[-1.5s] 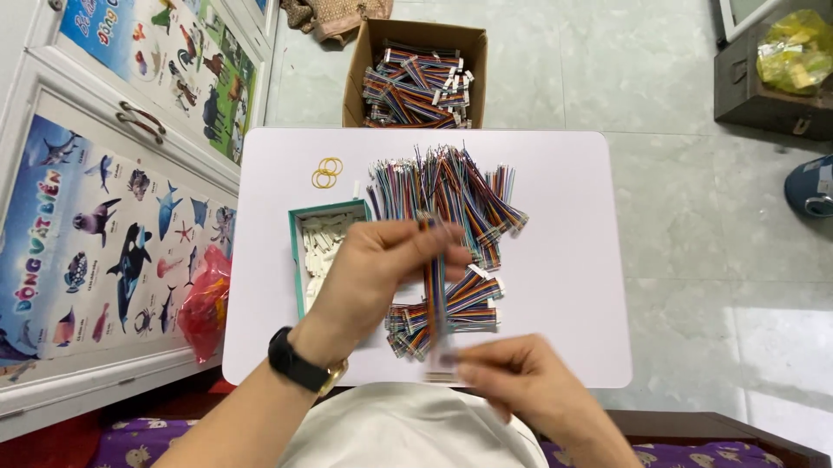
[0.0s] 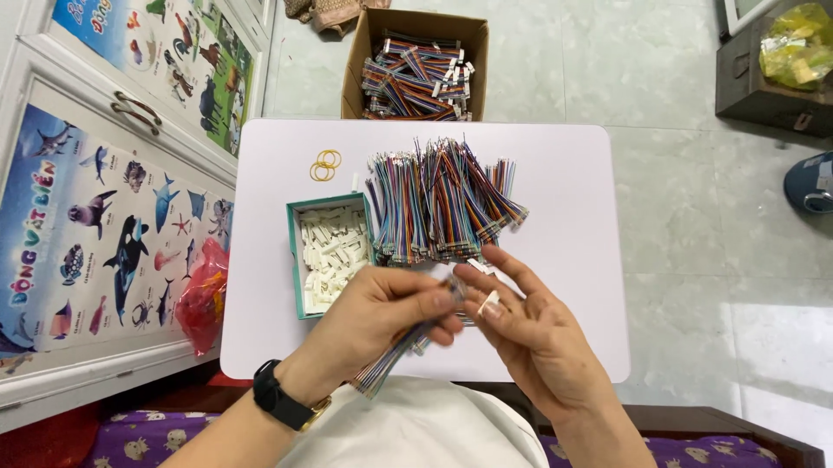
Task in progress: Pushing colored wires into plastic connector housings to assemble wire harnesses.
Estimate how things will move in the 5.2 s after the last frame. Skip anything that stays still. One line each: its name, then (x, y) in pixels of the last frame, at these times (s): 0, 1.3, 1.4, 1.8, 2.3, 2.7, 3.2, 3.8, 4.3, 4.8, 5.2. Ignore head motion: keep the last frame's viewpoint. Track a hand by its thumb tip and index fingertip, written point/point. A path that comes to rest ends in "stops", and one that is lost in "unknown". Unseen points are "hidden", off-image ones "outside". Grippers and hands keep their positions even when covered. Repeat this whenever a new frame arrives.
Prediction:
multicolored ribbon wire: (409, 338) (391, 356) (391, 353) (392, 352) (390, 351) (390, 350) (392, 353) (388, 352) (394, 348) (397, 342) (447, 312)
white connector housing: (488, 303) (476, 337) (476, 335) (475, 332) (472, 332) (469, 328) (468, 325) (464, 326) (468, 322) (465, 317) (491, 294)
left hand: (444, 299)/(465, 298) (456, 349)/(455, 364) (457, 349)/(455, 361) (456, 347)/(454, 359) (455, 348)/(452, 358) (455, 345)/(453, 358) (458, 340)/(455, 355) (453, 337)/(450, 358) (450, 322)/(446, 347) (447, 330)/(435, 349) (439, 322)/(445, 290)
right hand: (491, 313)/(489, 248) (489, 337)/(471, 325) (489, 339)/(471, 328) (485, 340)/(474, 325) (482, 342)/(472, 329) (476, 336)/(465, 325) (473, 337)/(465, 322) (466, 340)/(457, 326) (472, 334)/(470, 322) (471, 325)/(466, 315) (493, 295)/(497, 287)

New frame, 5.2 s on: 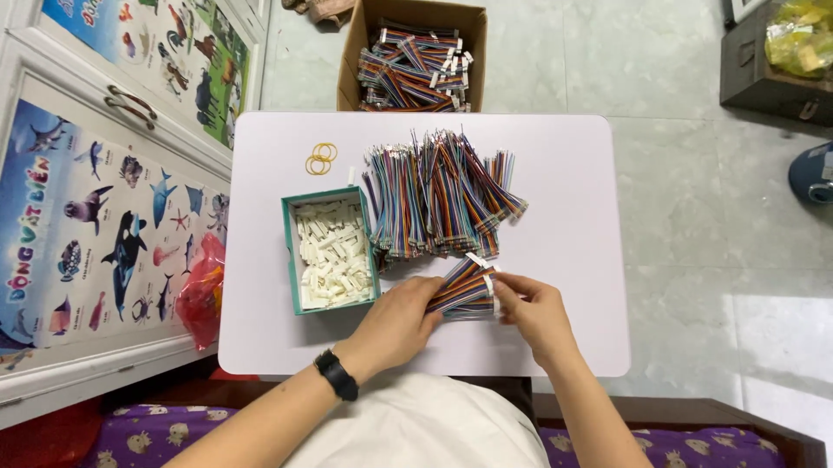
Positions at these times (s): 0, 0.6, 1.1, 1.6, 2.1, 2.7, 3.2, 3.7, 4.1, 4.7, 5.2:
teal box of connectors: (331, 250) (331, 250) (320, 269) (322, 269) (318, 261) stops
handful of white connector housings: hidden hidden (327, 283) (321, 267) (372, 283) (433, 287) (443, 338) hidden hidden hidden hidden
multicolored ribbon wire: hidden hidden hidden hidden hidden (393, 222) (389, 279) (408, 225) (394, 255) (403, 327) (388, 349)
left hand: (437, 315)/(442, 283) (266, 287)/(276, 283) (294, 275)/(307, 272) (287, 275)/(307, 271) (366, 287)/(363, 262) (395, 257)/(391, 246) (379, 278)/(415, 272) (405, 293)/(419, 281) (396, 259)/(415, 265) (437, 297)/(447, 301) (422, 304)/(435, 312)
right hand: (491, 287)/(495, 279) (311, 282)/(341, 282) (319, 308)/(340, 308) (305, 256)/(316, 282) (368, 241)/(354, 245) (415, 239)/(406, 257) (410, 295)/(408, 310) (422, 303)/(409, 311) (412, 321)/(396, 327) (462, 259)/(448, 280) (442, 261)/(424, 270)

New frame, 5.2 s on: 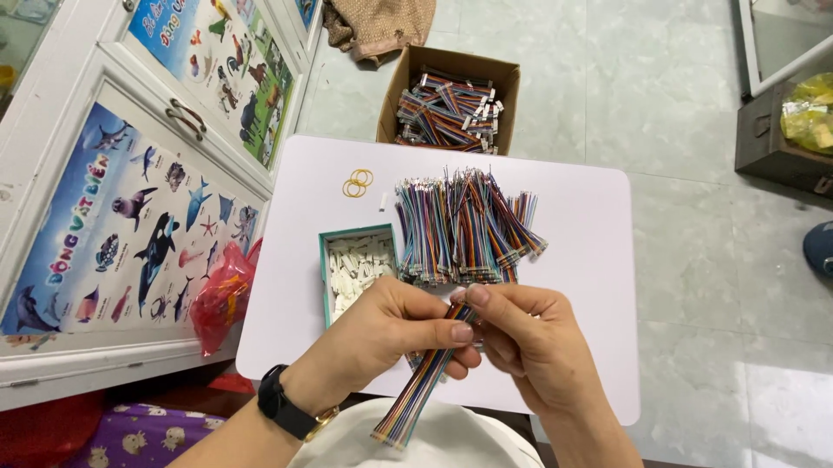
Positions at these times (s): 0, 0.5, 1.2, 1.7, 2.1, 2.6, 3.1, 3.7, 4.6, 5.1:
handful of white connector housings: hidden hidden (507, 390) (508, 399) (512, 390) (527, 398) (528, 400) (526, 374) (529, 351) (520, 352)
multicolored ribbon wire: (424, 373) (413, 358) (404, 382) (395, 383) (388, 391) (388, 381) (393, 380) (397, 374) (402, 361) (407, 352)
white connector housing: hidden hidden (469, 343) (462, 357) (462, 365) (473, 365) (473, 362) (473, 365) (479, 337) (473, 334)
left hand: (463, 333)/(473, 342) (453, 318)/(462, 331) (448, 362)/(457, 369) (447, 374)/(456, 378) (445, 382)/(448, 393) (448, 375)/(446, 391) (452, 374)/(450, 388) (456, 380)/(448, 388) (471, 350)/(462, 369) (461, 348)/(456, 367)
right hand: (482, 294)/(461, 300) (486, 286)/(458, 304) (478, 337)/(473, 340) (467, 347)/(450, 345) (473, 371)/(458, 363) (487, 365)/(469, 357) (487, 364)/(471, 354) (479, 372)/(474, 365) (486, 347)/(482, 337) (478, 343)/(478, 335)

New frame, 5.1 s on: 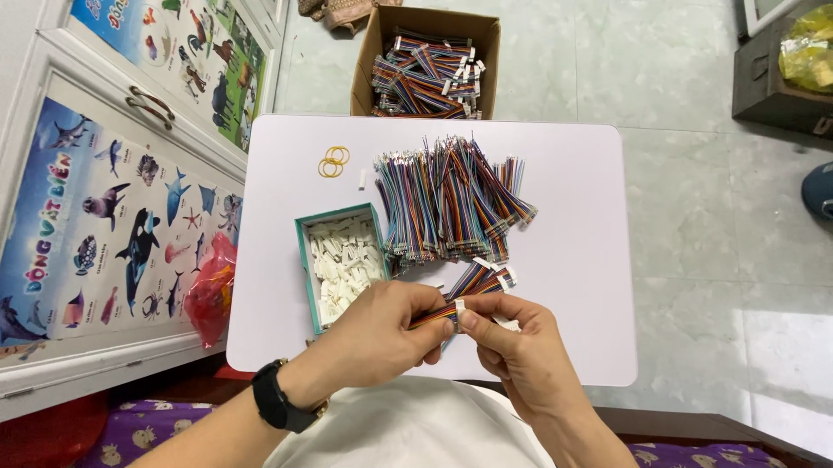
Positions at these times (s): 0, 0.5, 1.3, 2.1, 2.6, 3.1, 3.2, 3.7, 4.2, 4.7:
handful of white connector housings: (509, 328) (490, 328) (458, 329) hidden hidden hidden hidden (497, 335) (496, 340) (518, 365)
multicolored ribbon wire: (393, 337) (460, 321) hidden hidden hidden hidden hidden hidden hidden hidden
white connector housing: (461, 313) (512, 310) hidden hidden hidden hidden hidden hidden hidden hidden
multicolored ribbon wire: hidden hidden (395, 235) (416, 261) (425, 342) (413, 335) (416, 335) (402, 334) (393, 359) (384, 358)
white connector housing: hidden hidden hidden hidden hidden hidden hidden hidden (460, 297) (461, 325)
left hand: (446, 328)/(443, 348) (440, 268)/(422, 237) (386, 268)/(416, 262) (414, 246)/(428, 252) (460, 299)/(473, 300) (450, 290)/(463, 298) (451, 290)/(467, 293) (439, 291)/(453, 297) (439, 331)/(450, 340) (446, 333)/(455, 343)
right hand: (466, 321)/(466, 314) (518, 304)/(519, 308) (434, 286)/(423, 298) (441, 337)/(432, 344) (484, 265)/(460, 272) (477, 269)/(466, 275) (472, 267)/(459, 274) (482, 263)/(450, 270) (476, 285)/(443, 287) (473, 326)/(458, 321)

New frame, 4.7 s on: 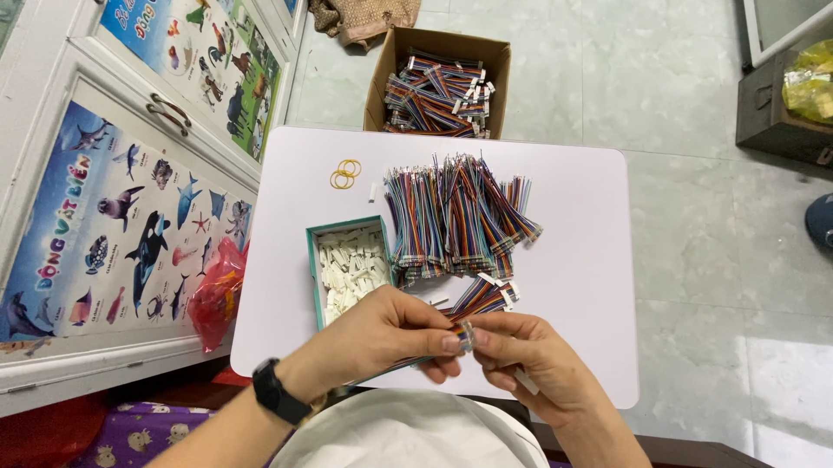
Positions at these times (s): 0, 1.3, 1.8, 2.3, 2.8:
handful of white connector housings: (523, 377) (516, 346) (514, 339) (508, 331) (515, 334)
multicolored ribbon wire: (393, 364) (383, 352) (390, 360) (395, 348) (414, 343)
left hand: (454, 342)/(462, 352) (444, 346)/(441, 358) (456, 344)/(458, 359) (455, 333)/(444, 359) (465, 341)/(451, 358)

